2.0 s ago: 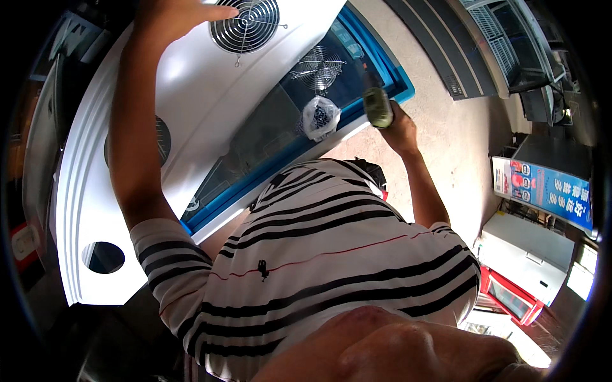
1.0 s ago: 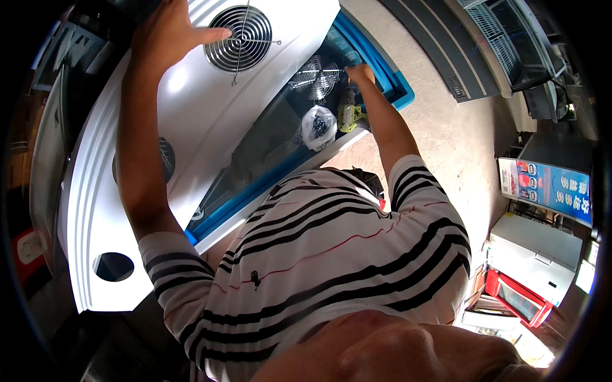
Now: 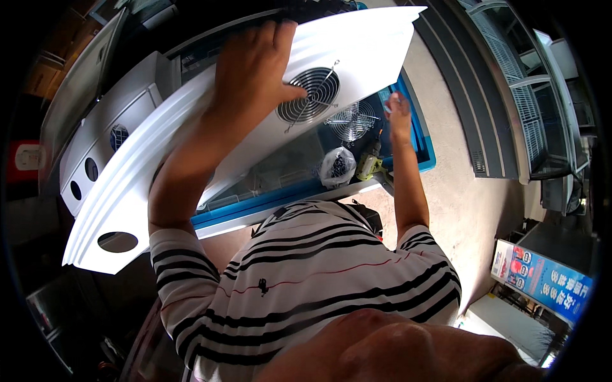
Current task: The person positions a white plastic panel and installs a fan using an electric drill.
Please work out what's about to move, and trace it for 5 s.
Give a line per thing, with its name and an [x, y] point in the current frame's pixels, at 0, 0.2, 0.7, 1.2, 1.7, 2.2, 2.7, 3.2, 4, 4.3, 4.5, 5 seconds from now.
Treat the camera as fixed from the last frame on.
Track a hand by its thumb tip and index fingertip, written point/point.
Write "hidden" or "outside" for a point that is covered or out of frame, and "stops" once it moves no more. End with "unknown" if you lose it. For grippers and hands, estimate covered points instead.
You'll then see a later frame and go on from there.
white plastic panel with three holes: [234, 153] [235, 158] [244, 157] [241, 164] [242, 128] [213, 195] [226, 178] [241, 172] [242, 157] [246, 144] stops
round wire fan grille: [309, 95] [301, 99] [301, 108] [301, 123] [299, 139] [298, 151] [298, 162] hidden hidden hidden hidden hidden
left hand: [294, 84]/[290, 25] [287, 98]/[277, 38] [283, 114]/[273, 50] [283, 112]/[265, 77] [285, 159]/[278, 149] [310, 178]/[306, 172] [308, 198]/[314, 182] [294, 193]/[306, 175] [311, 196]/[307, 167] [323, 183]/[318, 166] [311, 177]/[309, 160] [301, 172]/[302, 164]
right hand: [393, 93]/[393, 92] [410, 77]/[409, 76] [332, 135]/[322, 143] [315, 122]/[305, 127] [306, 149]/[293, 137] [334, 141]/[314, 140] [319, 192]/[314, 182] [323, 175]/[317, 174] [357, 56]/[354, 52] [345, 35]/[345, 33] [340, 26]/[342, 21] [334, 16]/[346, 10]

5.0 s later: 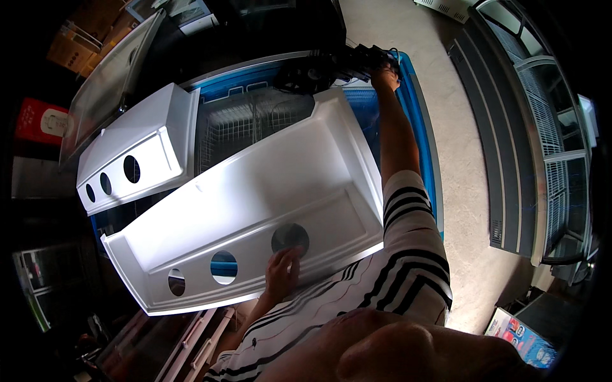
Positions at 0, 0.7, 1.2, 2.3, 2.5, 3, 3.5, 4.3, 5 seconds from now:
white plastic panel with three holes: [249, 210] [249, 222] [234, 240] [189, 357] stops
black square fan with wires: [380, 61] [403, 61] [496, 44] outside [548, 339] [393, 224] [281, 232] [241, 283] [262, 277]
left hand: [296, 258]/[298, 251] [302, 264]/[306, 255] [306, 268]/[310, 257] [367, 285]/[382, 247] [277, 227]/[291, 204] [134, 232]/[136, 219] [198, 265]/[177, 234] [266, 306]/[203, 254] [270, 282]/[247, 272]
right hand: [371, 67]/[384, 62] [425, 68]/[422, 61] [516, 75]/[511, 59] unknown

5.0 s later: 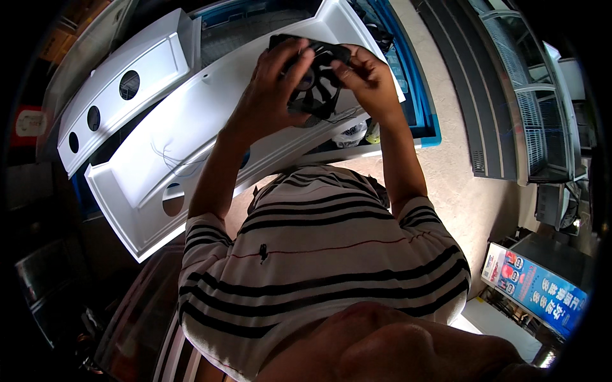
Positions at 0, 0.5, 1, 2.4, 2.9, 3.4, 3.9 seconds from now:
white plastic panel with three holes: [225, 119] [225, 119] [225, 119] [225, 119] [271, 109] [258, 114] [258, 117]
black square fan with wires: [311, 76] [353, 23] [329, 26] [304, 105] [313, 107] [310, 109] [305, 107]
left hand: [306, 111]/[307, 49] [346, 134]/[347, 110] [334, 88]/[321, 64] [301, 112]/[289, 86] [309, 129]/[307, 97] [317, 138]/[308, 103] [314, 137]/[314, 113]
right hand: [337, 65]/[334, 49] [392, 47]/[384, 47] [374, 46]/[366, 52] [322, 109]/[332, 107] [360, 119]/[361, 106] [346, 135]/[342, 118] [346, 123]/[340, 114]

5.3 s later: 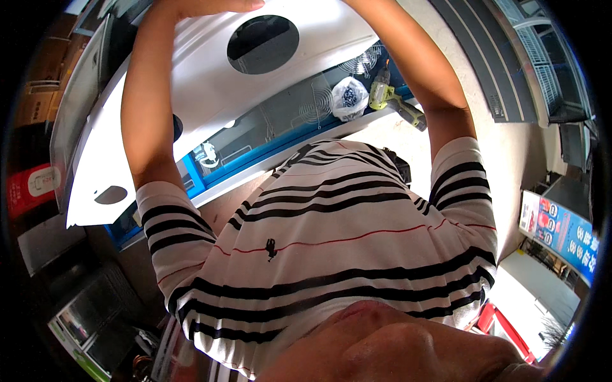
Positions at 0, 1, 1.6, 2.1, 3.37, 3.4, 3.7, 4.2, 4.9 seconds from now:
white plastic panel with three holes: [210, 100] [195, 81] [195, 80] [198, 85] [196, 91] [195, 88] [194, 86] [193, 81] [195, 80]
round wire fan grille: hidden [284, 35] [241, 21] [256, 4] [249, 22] [250, 21] [245, 10] [246, 7] [238, 18]
black square fan with wires: [263, 44] [246, 18] [246, 20] [246, 22] [244, 25] [244, 25] [243, 24] stops
left hand: [247, 10]/[238, 4] outside outside outside outside outside [227, 2]/outside [227, 4]/outside outside
right hand: outside [310, 50]/[279, 34] [250, 54]/[226, 30] [285, 7]/[286, 3] [242, 7]/outside [238, 6]/outside outside [254, 36]/outside [236, 53]/[239, 3]

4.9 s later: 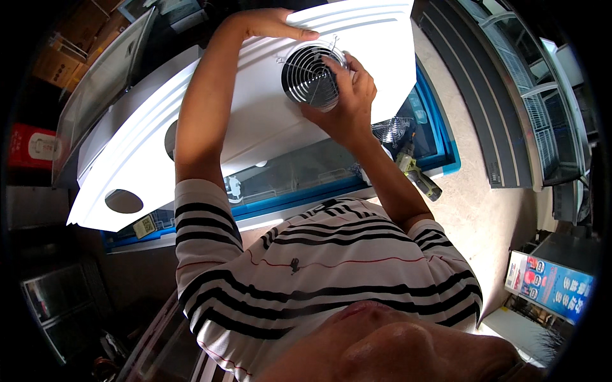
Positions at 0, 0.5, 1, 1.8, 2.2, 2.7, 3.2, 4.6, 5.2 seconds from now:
left hand: [312, 42]/[302, 25] [310, 54]/[310, 30] [305, 49]/[304, 33] [299, 48]/[299, 32] [301, 49]/[304, 32] [302, 49]/[293, 8] [302, 57]/[309, 22] [296, 53]/[305, 18] [303, 58]/[310, 19]
right hand: [304, 105]/[326, 60] [298, 109]/[317, 65] [296, 106]/[316, 63] [292, 105]/[312, 62] [292, 107]/[314, 63] [297, 107]/[315, 65] [296, 108]/[315, 66] [381, 163]/[375, 157] [422, 129]/[419, 130]

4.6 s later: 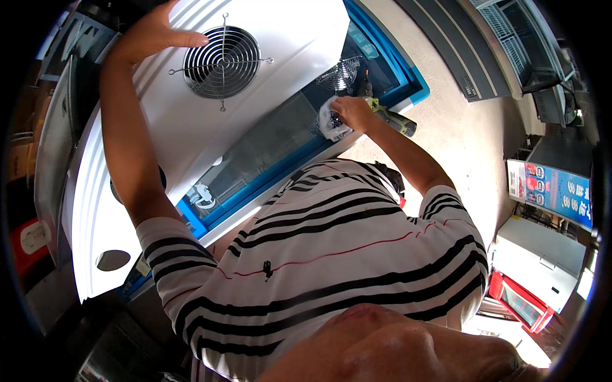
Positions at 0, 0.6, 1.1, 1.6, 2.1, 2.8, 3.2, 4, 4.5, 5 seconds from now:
round wire fan grille: [222, 62] [226, 66] [226, 69] [227, 68] [221, 68] [231, 72] [237, 68] [244, 71] [248, 74] [248, 77]
green cordless drill: [380, 110] [380, 110] [380, 110] [380, 110] [370, 104] [377, 108] [408, 151] [283, 287] [252, 261] [228, 306]
black square fan with wires: [220, 61] [224, 64] [224, 68] [225, 67] [219, 67] [229, 70] [236, 67] [242, 69] [247, 72] [247, 76]
left hand: [197, 43]/[196, 2] [204, 45]/[200, 0] [209, 52]/[191, 4] [208, 51]/[195, 1] [202, 50]/[186, 2] [214, 52]/[208, 13] [219, 49]/outside [232, 52]/outside [236, 52]/outside [238, 55]/outside
right hand: [341, 113]/[333, 109] [376, 64]/[373, 65] [363, 60]/[367, 64] [363, 61]/[366, 65] [374, 121]/[374, 97] [374, 121]/[382, 101] [383, 130]/[399, 111] [347, 138]/[347, 116] [346, 130]/[347, 114] [352, 132]/[354, 113]

